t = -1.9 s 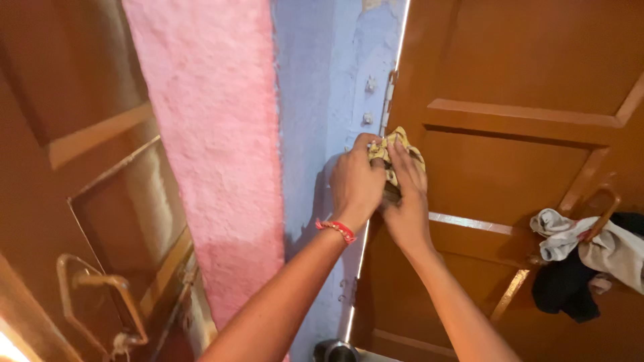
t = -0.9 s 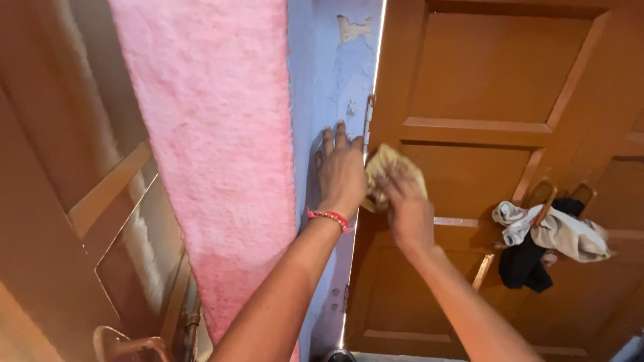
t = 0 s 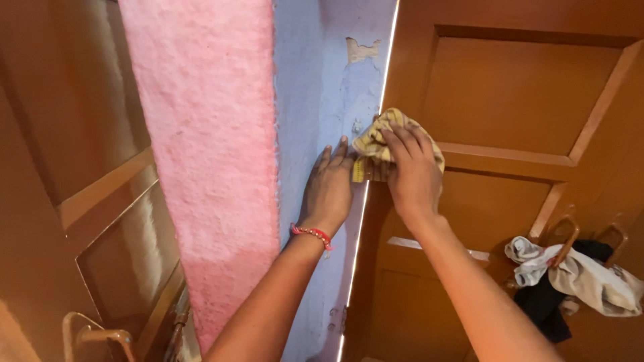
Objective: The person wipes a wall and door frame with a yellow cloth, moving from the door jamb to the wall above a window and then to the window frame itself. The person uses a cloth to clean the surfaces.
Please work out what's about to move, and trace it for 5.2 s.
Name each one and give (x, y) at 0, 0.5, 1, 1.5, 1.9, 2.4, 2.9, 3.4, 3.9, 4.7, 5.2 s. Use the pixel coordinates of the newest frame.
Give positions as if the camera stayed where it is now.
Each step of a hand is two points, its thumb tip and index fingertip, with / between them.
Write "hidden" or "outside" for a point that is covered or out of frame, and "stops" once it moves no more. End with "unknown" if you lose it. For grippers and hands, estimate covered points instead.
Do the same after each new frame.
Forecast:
yellow striped cloth: (387, 139) (385, 172) (377, 159) (360, 150) (358, 130) (363, 167) (383, 156) (376, 120) (363, 137) (360, 150) (368, 143)
left hand: (340, 175)/(352, 155) (341, 175)/(352, 154) (342, 173)/(332, 130) (341, 179)/(326, 128) (336, 179)/(324, 131) (336, 175)/(324, 122) (338, 161)/(333, 127) (336, 156)/(334, 130) (332, 155)/(329, 127) stops
right hand: (395, 172)/(386, 138) (391, 193)/(376, 170) (376, 185)/(364, 158) (357, 172)/(356, 143) (369, 153)/(367, 120) (364, 187)/(373, 164) (350, 182)/(344, 156) (359, 148)/(354, 117) (353, 160)/(358, 135) (358, 176)/(358, 161) (378, 166)/(375, 134)

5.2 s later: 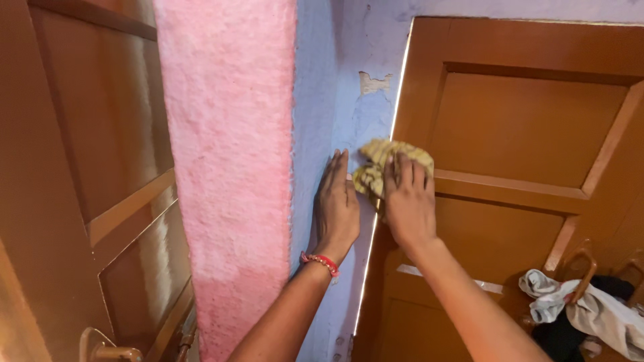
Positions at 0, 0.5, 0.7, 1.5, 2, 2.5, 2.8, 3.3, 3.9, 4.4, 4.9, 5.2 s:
yellow striped cloth: (383, 167) (369, 163) (361, 150) (315, 92) hidden hidden hidden (343, 248) (328, 234) (321, 223) (311, 287) (316, 212)
left hand: (346, 179)/(344, 151) (342, 179)/(339, 153) (341, 180)/(339, 151) (352, 145)/(343, 108) (369, 150)/(355, 114) (368, 158)/(358, 127) (364, 165)/(352, 135) (374, 169)/(371, 139) (336, 214)/(340, 181) (313, 227)/(308, 197) (306, 249)/(297, 224) (305, 259)/(298, 232)
right hand: (394, 190)/(391, 158) (384, 175)/(379, 145) (360, 174)/(352, 152) (327, 144)/(325, 113) (312, 194)/(300, 181) (299, 215)/(297, 196) (307, 222)/(304, 215) (298, 245)/(301, 235) (335, 212)/(332, 195) (305, 236)/(314, 215) (317, 280)/(312, 260) (310, 232)/(316, 209)

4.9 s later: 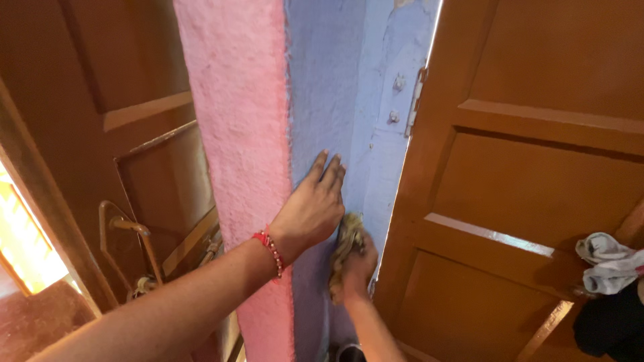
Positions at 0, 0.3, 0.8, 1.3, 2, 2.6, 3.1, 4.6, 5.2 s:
yellow striped cloth: (348, 246) (354, 172) (350, 239) (353, 253) (349, 271) (347, 218) (341, 275) (311, 292) (322, 270)
left hand: (335, 205)/(329, 181) (334, 216)/(331, 189) (330, 243)/(318, 218) (328, 246)/(320, 221) (327, 261)/(320, 232) (329, 269)/(330, 227) (320, 266)/(313, 240) (329, 257)/(347, 225) (300, 237)/(316, 207)
right hand: (354, 240)/(352, 221) (346, 192)/(355, 169) (338, 262)/(343, 244) (359, 254)/(361, 237) (337, 303)/(344, 276) (340, 237)/(349, 216) (340, 284)/(328, 303) (340, 242)/(331, 233) (302, 289)/(314, 269)

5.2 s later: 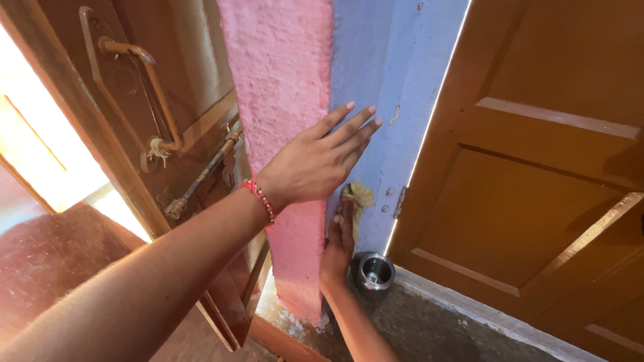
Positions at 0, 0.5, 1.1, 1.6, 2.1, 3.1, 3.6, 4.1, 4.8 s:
yellow striped cloth: (356, 201) (367, 190) (383, 205) (355, 257) (351, 288) (349, 298) (353, 304) stops
left hand: (346, 163)/(363, 128) (359, 180)/(374, 148) (377, 197)/(375, 170) (376, 198)/(368, 175) (378, 200)/(369, 178) (367, 199)/(361, 173) (368, 198)/(358, 178) (366, 198)/(358, 174) (366, 196)/(353, 172)
right hand: (336, 221)/(347, 201) (372, 178)/(379, 156) (372, 207)/(373, 193) (365, 218)/(372, 209) (366, 239)/(349, 237) (368, 243)/(349, 242) (369, 253)/(357, 256) (361, 240)/(347, 241) (361, 245)/(347, 246)

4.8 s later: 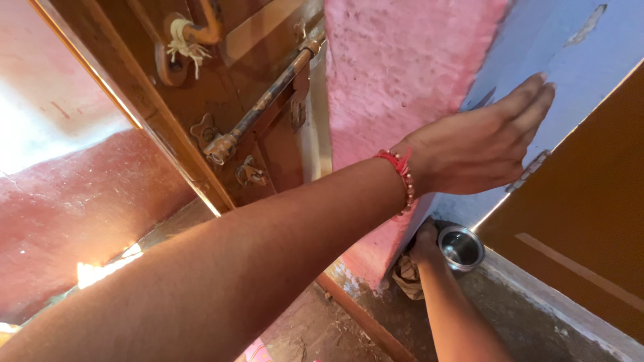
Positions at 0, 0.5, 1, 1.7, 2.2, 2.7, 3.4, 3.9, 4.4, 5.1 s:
yellow striped cloth: (406, 276) (402, 288) (400, 298) (434, 227) (425, 205) (432, 196) (427, 217) (426, 213) (454, 205) (540, 48)
left hand: (501, 163)/(487, 125) (496, 154)/(492, 115) (502, 152)/(496, 109) (503, 158)/(508, 117) (503, 164)/(520, 116) (502, 163)/(531, 120) (507, 168)/(532, 120) (510, 170)/(535, 128) (491, 179)/(563, 141) (361, 114)/outside
right hand: (427, 213)/(409, 210) (418, 225)/(405, 219) (385, 273)/(390, 248) (470, 194)/(468, 183) (451, 180)/(444, 171) (480, 140)/(468, 129) (455, 183)/(445, 177) (470, 171)/(461, 161) (508, 158)/(506, 144) (572, 38)/(588, 0)

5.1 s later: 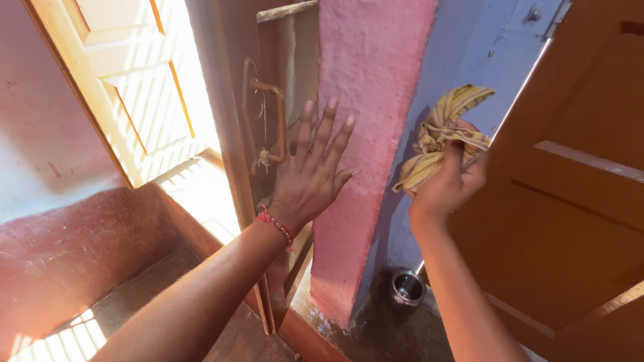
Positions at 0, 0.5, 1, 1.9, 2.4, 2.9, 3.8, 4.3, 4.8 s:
yellow striped cloth: (443, 141) (415, 116) (402, 94) outside outside outside outside outside outside
brown wooden door with handle and sliding bolt: (284, 80) (288, 72) (297, 46) outside outside outside outside outside outside
left hand: (360, 170)/(353, 117) (347, 152)/(338, 105) (324, 120)/(309, 71) (275, 69)/(260, 14) (272, 56)/(260, 3) (280, 36)/outside (282, 24)/outside (302, 13)/outside outside
right hand: (454, 137)/(458, 123) (415, 131)/(416, 111) (412, 129)/(409, 90) (301, 11)/outside outside outside outside outside outside

